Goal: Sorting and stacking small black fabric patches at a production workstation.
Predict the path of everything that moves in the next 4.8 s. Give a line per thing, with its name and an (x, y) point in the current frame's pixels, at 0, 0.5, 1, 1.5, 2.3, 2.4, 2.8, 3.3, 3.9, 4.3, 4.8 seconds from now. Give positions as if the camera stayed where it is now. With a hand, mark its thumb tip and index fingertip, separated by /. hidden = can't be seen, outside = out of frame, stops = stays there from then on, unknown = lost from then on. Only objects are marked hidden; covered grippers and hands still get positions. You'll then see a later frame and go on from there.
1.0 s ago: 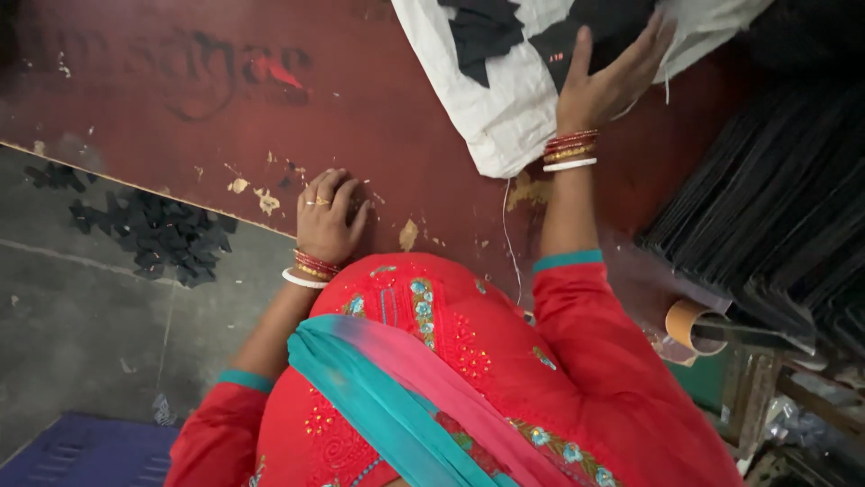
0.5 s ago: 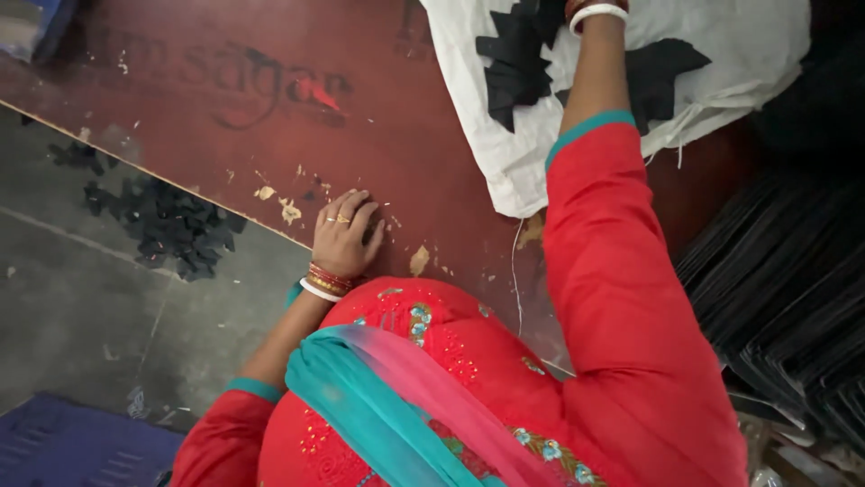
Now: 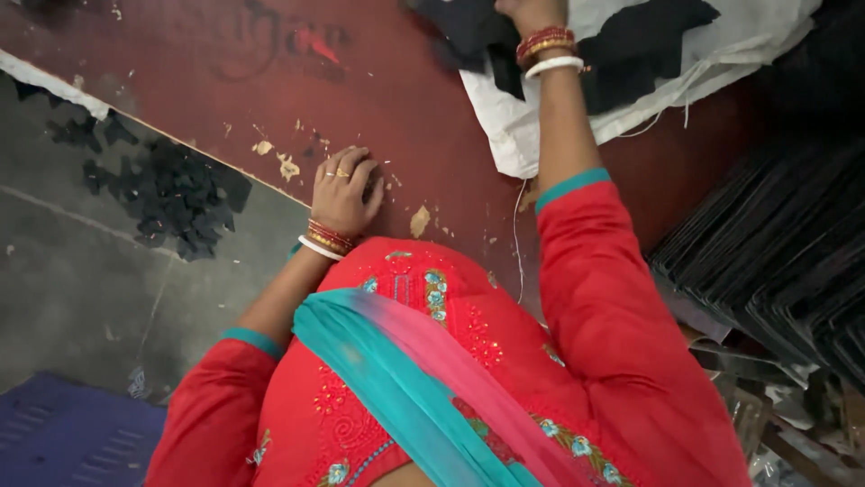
stack of black fabric patches: hidden hidden hidden hidden (316, 143) (319, 142) (319, 147) (347, 160) (317, 153) (252, 121) (231, 122)
bunch of black fabric patches: (504, 57) (506, 57) (474, 88) (361, 134) (361, 134) (361, 134) (361, 134) (361, 134) (361, 134) hidden hidden
black fabric patch with red lettering: hidden (280, 115) (280, 115) (280, 115) (280, 115) (280, 115) (280, 115) (280, 115) (280, 115) (280, 115) (304, 110)
left hand: (378, 181)/(372, 162) (378, 180)/(372, 160) (373, 174)/(368, 158) (316, 169)/(315, 161) (339, 159)/(356, 156) (339, 152)/(351, 149) (336, 137)/(349, 133) (364, 178)/(345, 149) (300, 133)/(334, 152) (278, 124)/(287, 125) (263, 111)/(274, 109)
right hand: outside (493, 35)/(510, 14) (464, 72)/(480, 56) (460, 81)/(466, 72) (424, 84)/(394, 74) unknown

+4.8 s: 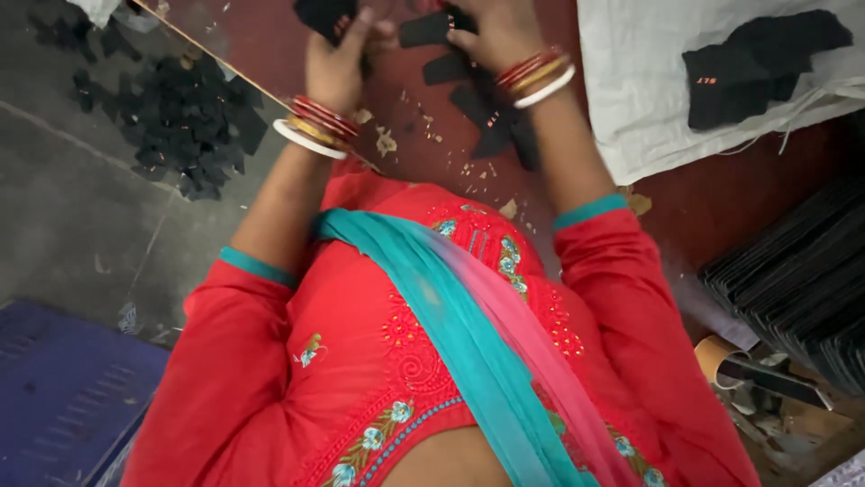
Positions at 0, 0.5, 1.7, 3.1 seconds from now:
stack of black fabric patches: (328, 16) (407, 23) (467, 56) (502, 76)
black fabric patch: (527, 142) (527, 142) (560, 118) hidden
left hand: (367, 15)/(377, 17) (399, 43)/(403, 18) (456, 86)/(452, 75) (484, 92)/(499, 38)

